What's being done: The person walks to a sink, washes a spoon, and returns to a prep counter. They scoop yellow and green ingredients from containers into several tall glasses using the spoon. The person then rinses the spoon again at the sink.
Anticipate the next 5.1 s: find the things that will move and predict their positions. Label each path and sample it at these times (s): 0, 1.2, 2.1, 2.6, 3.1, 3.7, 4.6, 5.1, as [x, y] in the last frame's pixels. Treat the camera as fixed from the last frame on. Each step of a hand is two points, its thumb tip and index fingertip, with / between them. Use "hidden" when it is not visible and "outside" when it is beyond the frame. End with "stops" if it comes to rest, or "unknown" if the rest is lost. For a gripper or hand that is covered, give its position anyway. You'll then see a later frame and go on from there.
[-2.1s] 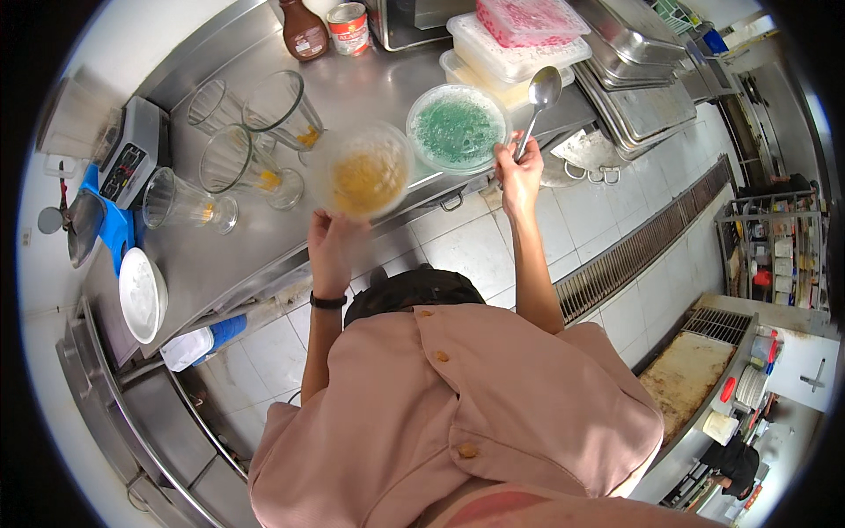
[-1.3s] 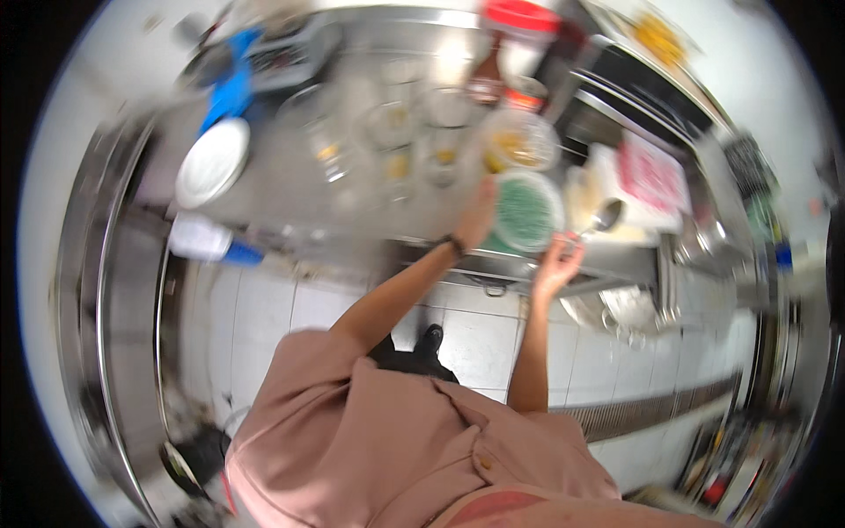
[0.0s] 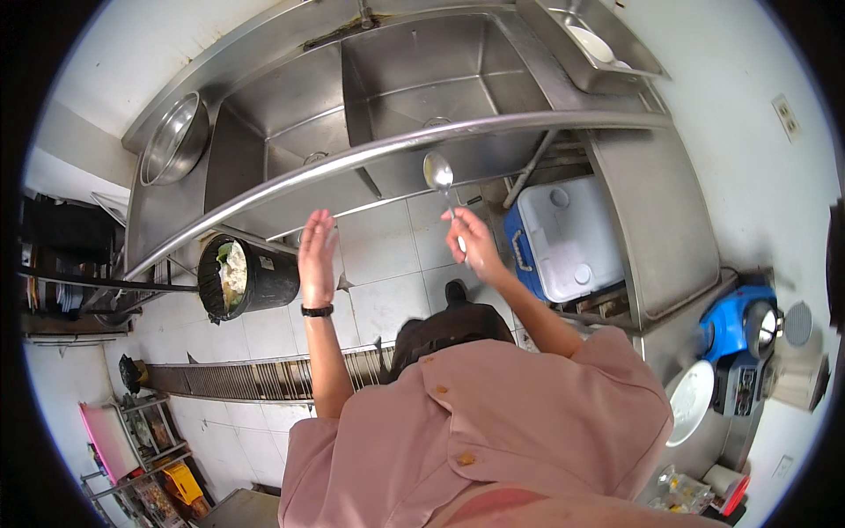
metal spoon: [445, 193] [310, 25] [374, 25] [472, 352] [380, 452] [546, 521] outside outside
left hand: [318, 228]/[318, 212] [347, 28]/[342, 25] [355, 25]/[366, 35] [473, 31]/[486, 23] [478, 286]/[485, 278] [579, 499]/[584, 505] outside outside
right hand: [455, 221]/[443, 219] [312, 26]/[312, 32] [374, 40]/[379, 40] [463, 359]/[460, 360] [371, 459]/[369, 459] [535, 518]/[534, 518] outside outside

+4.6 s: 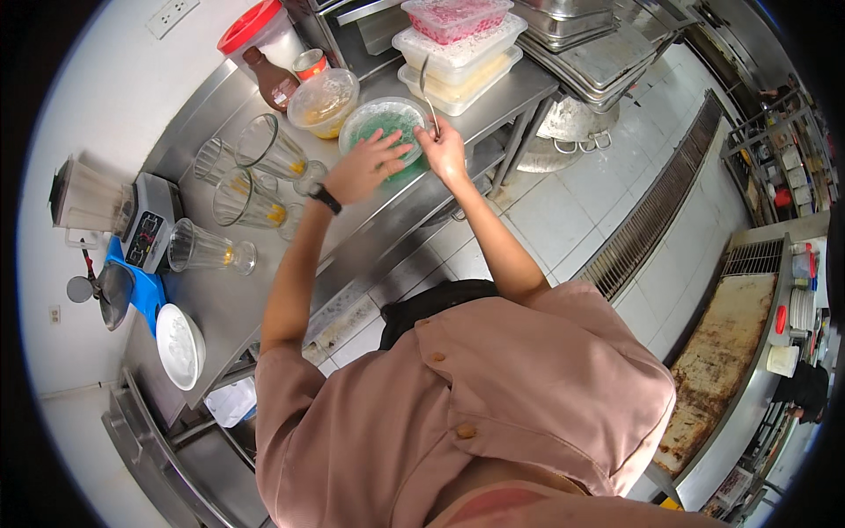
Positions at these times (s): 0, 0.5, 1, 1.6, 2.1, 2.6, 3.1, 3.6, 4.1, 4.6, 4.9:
metal spoon: [426, 95] [396, 77] [397, 80] [414, 89] [423, 101] [396, 142] [402, 157] [386, 160] [383, 140] [354, 98] [377, 110]
round plastic tub of green jelly: [384, 137] [384, 143] [386, 142] [388, 141] [389, 141] [383, 144] [384, 143] [371, 154] stops
clear round plastic lid: [383, 129] [381, 137] [383, 138] [349, 60] [320, 93] stops
left hand: [401, 170]/[412, 144] [393, 91]/[387, 96] [391, 81]/[387, 87] [340, 39]/[324, 42] [339, 115]/[328, 104] [346, 148]/[341, 137] [345, 151]/[342, 140] [339, 163]/[332, 156] stops
right hand: [416, 129]/[426, 124] [399, 106]/[413, 103] [406, 105]/[407, 106] [424, 115]/[419, 118] [453, 120]/[447, 110] [425, 146]/[418, 144] [419, 153]/[407, 148] [415, 158]/[403, 157] [416, 136]/[403, 133] [388, 88]/[375, 90] [407, 102]/[395, 102]

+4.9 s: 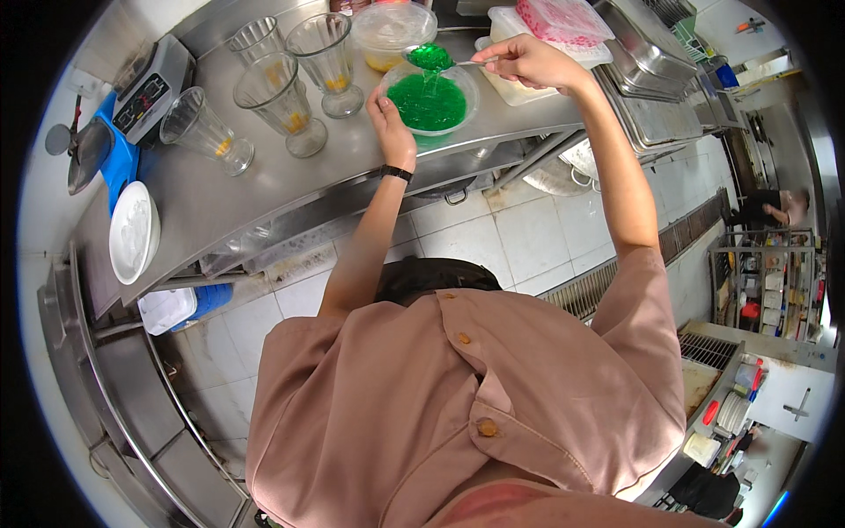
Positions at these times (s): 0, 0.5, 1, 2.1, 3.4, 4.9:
metal spoon: [454, 62] [480, 13] [478, 11] [343, 6] [433, 128] [464, 75]
right hand: [488, 69]/[474, 63] [525, 26]/[510, 21] [535, 20]/[518, 15] [379, 2]/[371, 3] [471, 145]/[447, 132] [505, 82]/[485, 77]

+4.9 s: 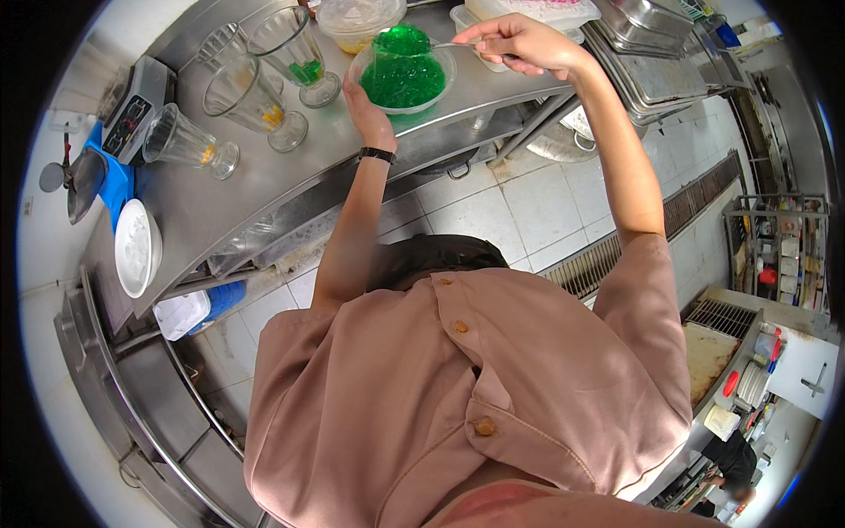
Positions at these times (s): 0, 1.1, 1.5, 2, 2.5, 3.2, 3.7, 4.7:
metal spoon: [433, 46] [441, 5] [447, 12] [453, 6] [457, 4] [462, 3] [454, 19] [411, 11]
right hand: [478, 47]/[457, 44] [513, 8]/[482, 3] [515, 13]/[482, 6] [515, 7]/[489, 1] [516, 3]/outside [522, 2]/outside [518, 26]/[488, 18] [464, 14]/[441, 14]

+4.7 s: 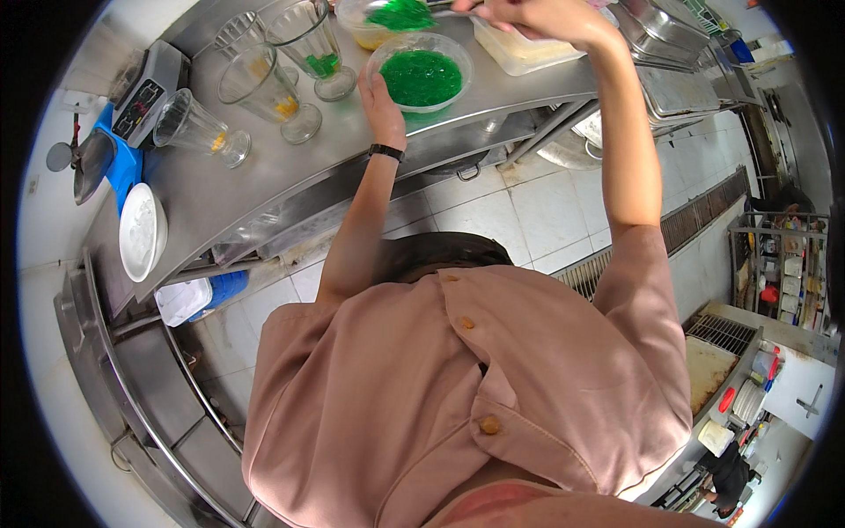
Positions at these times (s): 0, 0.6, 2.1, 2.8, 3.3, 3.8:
metal spoon: [433, 9] [267, 30] [452, 84] [447, 91] [436, 88] [462, 120]
round plastic tub of green jelly: [420, 75] [419, 77] [423, 74] [424, 74] [424, 75] [431, 108]
left hand: [374, 73]/[371, 61] [376, 73]/[371, 60] [380, 60]/[382, 46] [381, 61]/[388, 50] [380, 64]/[392, 54] [353, 91]/[378, 68]
right hand: [487, 16]/[463, 14] [291, 10]/[302, 10] [495, 82]/[474, 76] [488, 87]/[470, 86] [478, 88]/[462, 81] [522, 116]/[497, 111]

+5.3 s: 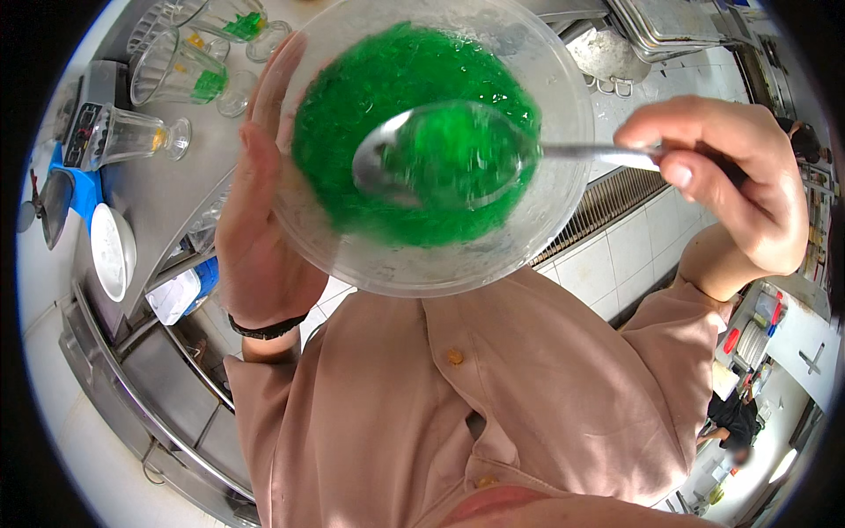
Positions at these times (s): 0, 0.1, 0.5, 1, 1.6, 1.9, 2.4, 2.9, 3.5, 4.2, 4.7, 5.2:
metal spoon: [535, 152] [551, 211] [597, 367] [520, 121] outside outside [352, 43] [358, 36] [361, 28] [364, 13] [365, 20] [333, 17]
round plastic tub of green jelly: [425, 137] [423, 141] [442, 205] [410, 157] [338, 29] [337, 20] stops
small piece of green jelly: hidden hidden hidden hidden hidden hidden hidden [313, 47] [327, 44] [308, 13] outside [281, 192]
left hand: [230, 113]/[301, 53] [235, 114]/[300, 60] [219, 170]/[304, 90] [207, 144]/[285, 69] [293, 45]/[284, 38] [313, 64]/[275, 58] [346, 60]/[277, 51] [313, 66]/[291, 44] [317, 55]/[321, 43] [324, 30]/[331, 16] outside [282, 197]/[288, 179]
right hand: [686, 170]/[649, 142] [702, 215]/[658, 185] [735, 279]/[699, 264] [692, 149]/[653, 127] [456, 5]/outside outside [409, 41]/[383, 38] [416, 27]/[394, 26] [422, 16]/[396, 16] [430, 3]/[399, 2] [422, 10]/[394, 5] [375, 34]/[358, 20]

